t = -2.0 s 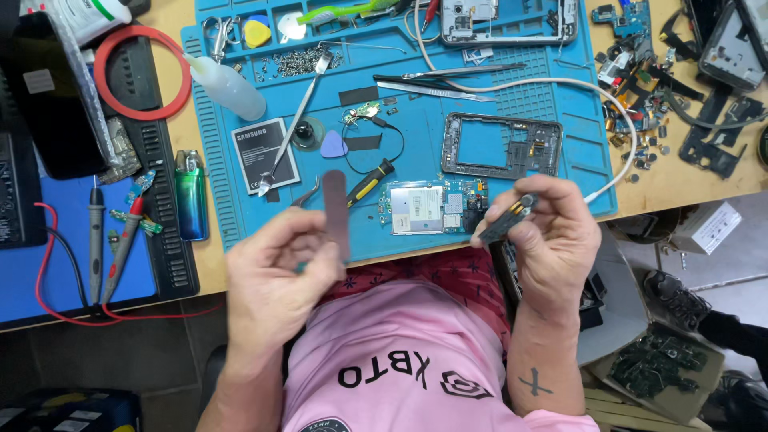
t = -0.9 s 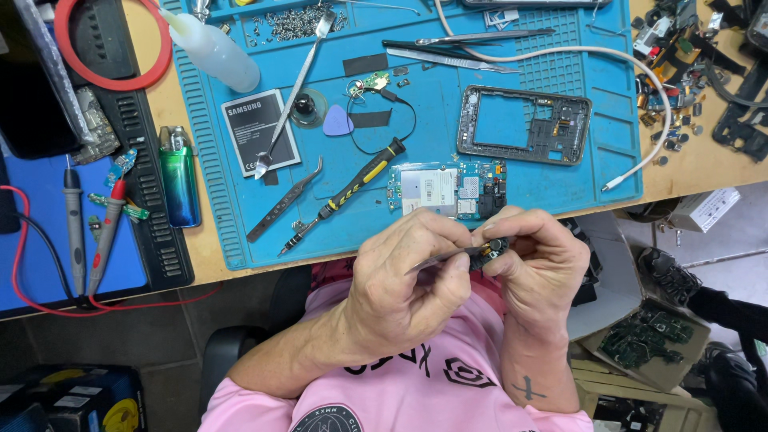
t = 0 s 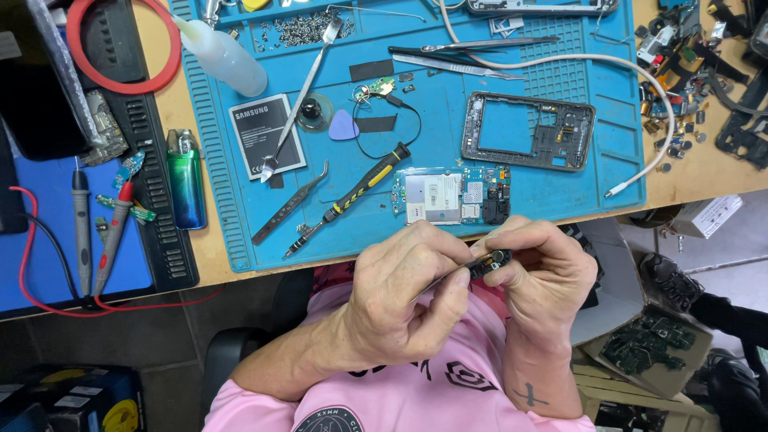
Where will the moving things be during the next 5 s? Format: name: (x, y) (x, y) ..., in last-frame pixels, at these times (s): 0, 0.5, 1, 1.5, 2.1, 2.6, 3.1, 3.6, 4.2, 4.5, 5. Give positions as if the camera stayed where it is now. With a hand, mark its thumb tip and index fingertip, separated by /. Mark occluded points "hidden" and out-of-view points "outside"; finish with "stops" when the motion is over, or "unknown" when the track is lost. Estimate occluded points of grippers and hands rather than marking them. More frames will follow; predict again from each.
flat thin metal pry blade: (439, 280) (435, 259) (431, 238) (426, 234) (429, 237) (426, 232) (427, 238) (434, 257) (399, 255) (395, 259) (405, 282)
black phone part with orange flex cable: (487, 263) (481, 263) (475, 261) (470, 269) (472, 273) (466, 273) (470, 277) (480, 274) (468, 268) (465, 268) (472, 270)
left hand: (462, 271)/(457, 274) (455, 255)/(447, 267) (447, 238)/(445, 250) (449, 237)/(454, 247) (450, 241)/(455, 251) (448, 239)/(451, 250) (453, 249)/(455, 253) (460, 260)/(454, 272) (435, 259)/(436, 259) (434, 260)/(433, 259) (440, 277)/(434, 268)
right hand: (487, 282)/(493, 247) (482, 277)/(490, 248) (477, 269)/(485, 243) (482, 271)/(482, 246) (480, 276)/(485, 251) (480, 275)/(476, 249) (487, 274)/(477, 253) (489, 266)/(479, 243) (466, 266)/(461, 232) (462, 272)/(477, 241) (461, 279)/(481, 248)

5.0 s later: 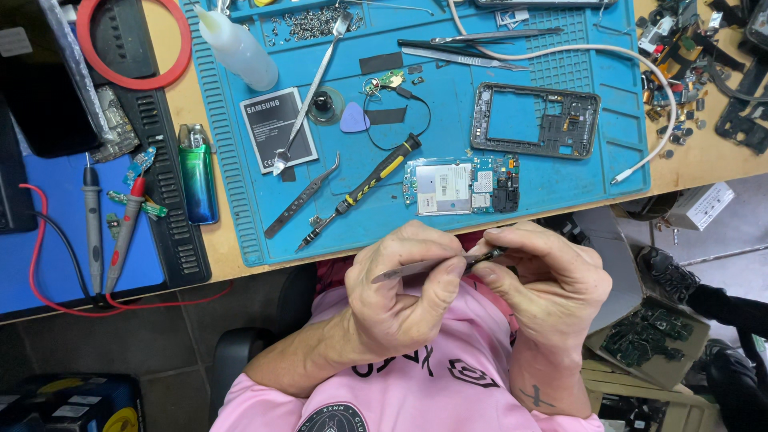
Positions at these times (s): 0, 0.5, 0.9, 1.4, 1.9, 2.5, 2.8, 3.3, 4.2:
flat thin metal pry blade: (422, 266) (423, 268) (424, 268) (448, 308) (433, 278) (443, 292) (441, 269) (434, 238) (429, 248)
left hand: (457, 261)/(450, 252) (458, 261)/(452, 253) (456, 259)/(453, 251) (467, 268)/(467, 265) (464, 257)/(463, 253) (466, 258)/(470, 262) (471, 253)/(467, 253) (462, 245)/(462, 242) (465, 245)/(459, 254)
right hand: (474, 265)/(492, 235) (475, 267)/(494, 237) (475, 265)/(492, 237) (475, 258)/(493, 236) (472, 260)/(491, 244) (471, 255)/(489, 247) (469, 255)/(487, 250) (468, 267)/(490, 242) (470, 270)/(497, 245)

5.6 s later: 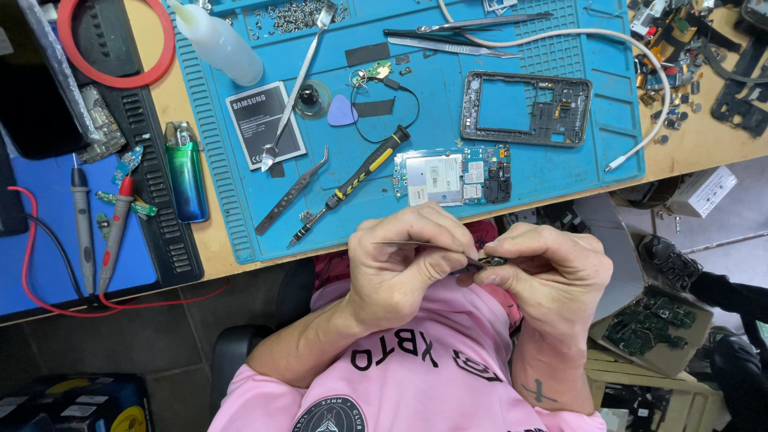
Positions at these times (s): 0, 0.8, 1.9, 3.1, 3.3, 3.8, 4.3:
flat thin metal pry blade: (420, 245) (392, 235) (365, 198) (392, 192) (393, 188) (399, 180) (401, 188)
black phone part with orange flex cable: (485, 262) (480, 253) (477, 193) (465, 197) (464, 196) (463, 194) (460, 191)
left hand: (467, 253)/(463, 253) (430, 232)/(430, 234) (376, 173)/(422, 151) (428, 180)/(421, 176) (428, 176)/(421, 172) (432, 165)/(438, 173) (432, 171)/(436, 177)
right hand: (474, 275)/(494, 255) (479, 273)/(489, 241) (473, 198)/(483, 174) (466, 210)/(489, 192) (467, 208)/(489, 193) (461, 201)/(487, 192) (457, 197)/(482, 189)

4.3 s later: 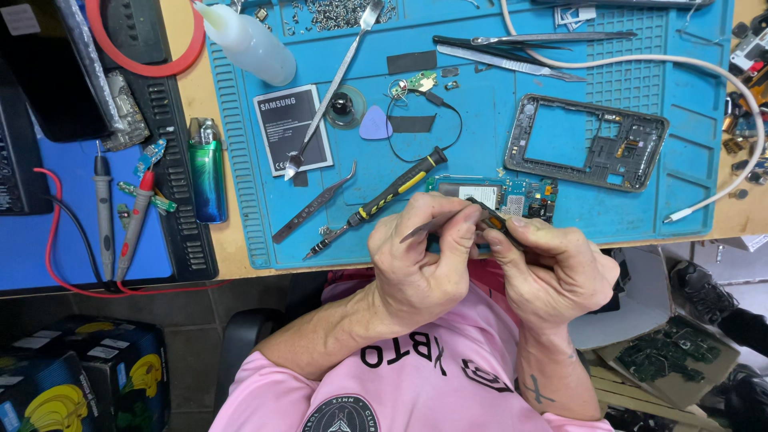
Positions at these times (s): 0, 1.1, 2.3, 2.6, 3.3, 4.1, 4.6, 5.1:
flat thin metal pry blade: (432, 224) (443, 225) (453, 221) (454, 222) (446, 206) (447, 204) (456, 184) (454, 177)
black phone part with orange flex cable: (494, 222) (500, 220) (506, 223) (507, 223) (507, 226) (510, 220) (511, 219) (508, 209)
left hand: (469, 211)/(472, 217) (475, 207)/(476, 218) (492, 211)/(489, 226) (495, 211)/(495, 224) (488, 208)/(488, 226) (496, 207)/(500, 221) (496, 194)/(498, 218) (498, 189)/(495, 215)
right hand: (490, 228)/(519, 224) (496, 230)/(521, 225) (499, 227)/(528, 220) (498, 225)/(527, 218) (500, 228)/(528, 220) (504, 220)/(532, 212) (498, 217)/(525, 213) (499, 211)/(523, 210)

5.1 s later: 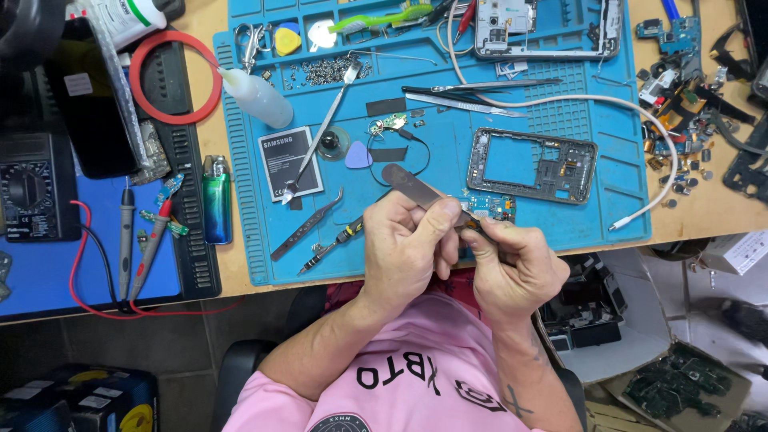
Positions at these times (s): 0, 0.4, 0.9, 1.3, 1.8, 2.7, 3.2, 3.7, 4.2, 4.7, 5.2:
flat thin metal pry blade: (421, 193) (427, 217) (417, 209) (414, 217) (414, 216) (434, 219) (432, 220) (423, 215) (428, 222) stops
black phone part with orange flex cable: (475, 223) (481, 227) (477, 220) (482, 218) (565, 239) (525, 242) (514, 238) (510, 254) (715, 231) (754, 216) (523, 218)
left hand: (458, 201)/(457, 223) (466, 220)/(470, 228) (455, 212)/(459, 227) (448, 213)/(455, 222) (451, 219)/(456, 223) (470, 213)/(466, 218) (471, 214)/(468, 219) (463, 212)/(461, 217) (462, 224)/(458, 225) (468, 225)/(462, 228) (453, 222)/(459, 230)
right hand: (468, 225)/(489, 224) (473, 226)/(495, 218) (476, 226)/(497, 216) (485, 229)/(503, 227) (577, 225)/(587, 209) (490, 221)/(491, 224) (483, 219)/(485, 221) (481, 231)/(484, 239) (694, 210)/(691, 215) (741, 192)/(733, 179) (492, 226)/(524, 171)

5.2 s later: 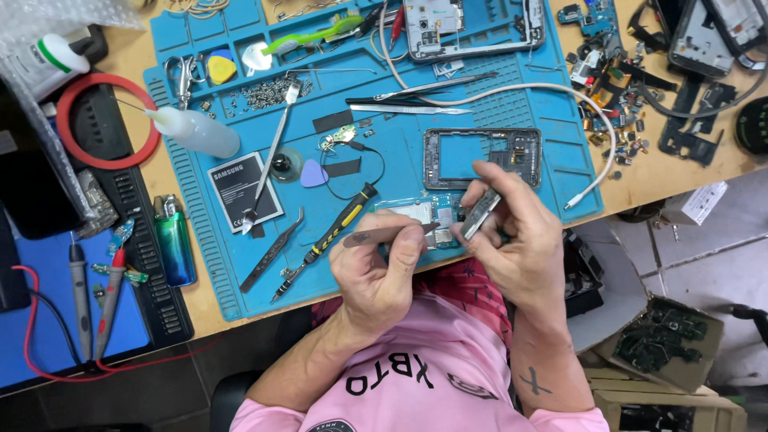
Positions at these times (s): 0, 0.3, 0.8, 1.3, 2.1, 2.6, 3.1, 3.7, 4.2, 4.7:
flat thin metal pry blade: (386, 234) (380, 237) (388, 235) (391, 248) (395, 226) (397, 233) (334, 245) (342, 265) stops
black phone part with orange flex cable: (480, 212) (474, 199) (449, 214) (446, 228) (456, 237) (460, 237) (467, 221) stops
double-ended metal spudger: (271, 157) (271, 157) (271, 157) (271, 157) (271, 157) (271, 157) (271, 157) (271, 157) (271, 145) (259, 146)
left hand: (411, 228)/(419, 234) (406, 227)/(415, 228) (415, 226)/(419, 220) (417, 234)/(418, 233) (428, 221)/(431, 232) (436, 233)/(438, 236) (334, 261)/(325, 259) (289, 243)/(285, 245) (246, 202)/(247, 207) (239, 204)/(244, 205)
right hand: (453, 224)/(474, 166) (460, 213)/(445, 182) (443, 236)/(444, 180) (440, 227)/(446, 218) (437, 246)/(449, 228) (442, 250)/(453, 232) (467, 225)/(480, 210) (462, 214)/(471, 205) (467, 216)/(473, 193) (467, 217)/(473, 196)

